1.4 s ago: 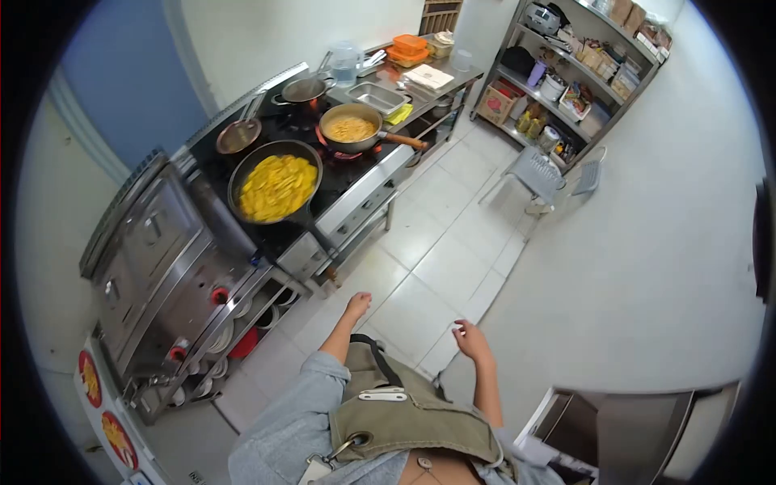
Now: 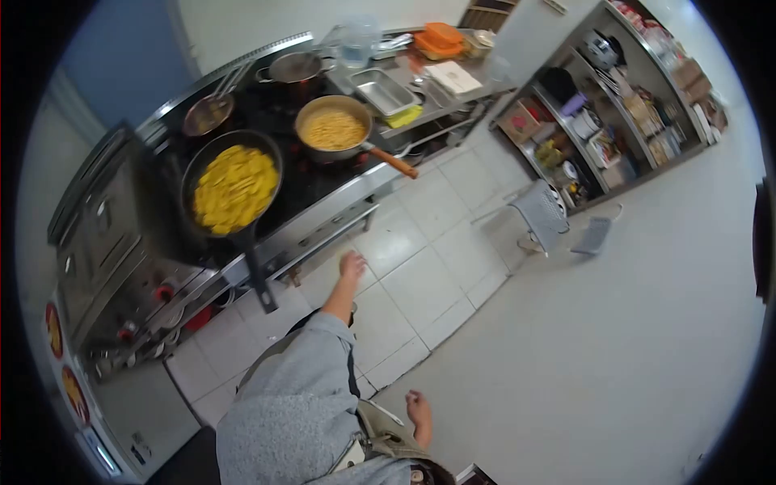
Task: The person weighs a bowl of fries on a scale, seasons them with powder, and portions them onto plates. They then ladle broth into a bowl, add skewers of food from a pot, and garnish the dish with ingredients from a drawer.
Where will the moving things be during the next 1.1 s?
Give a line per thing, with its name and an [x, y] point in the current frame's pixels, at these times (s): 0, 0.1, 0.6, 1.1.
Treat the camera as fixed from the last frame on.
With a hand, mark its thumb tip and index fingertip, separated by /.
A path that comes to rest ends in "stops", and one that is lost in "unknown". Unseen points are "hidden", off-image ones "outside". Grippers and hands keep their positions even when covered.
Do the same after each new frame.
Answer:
left hand: [350, 250]/[358, 254] [346, 282]/[353, 289] [185, 358]/[191, 362] [149, 452]/[146, 448]
right hand: [407, 395]/[411, 390] [415, 380]/[419, 375] [338, 372]/[336, 363] [102, 417]/[100, 417]

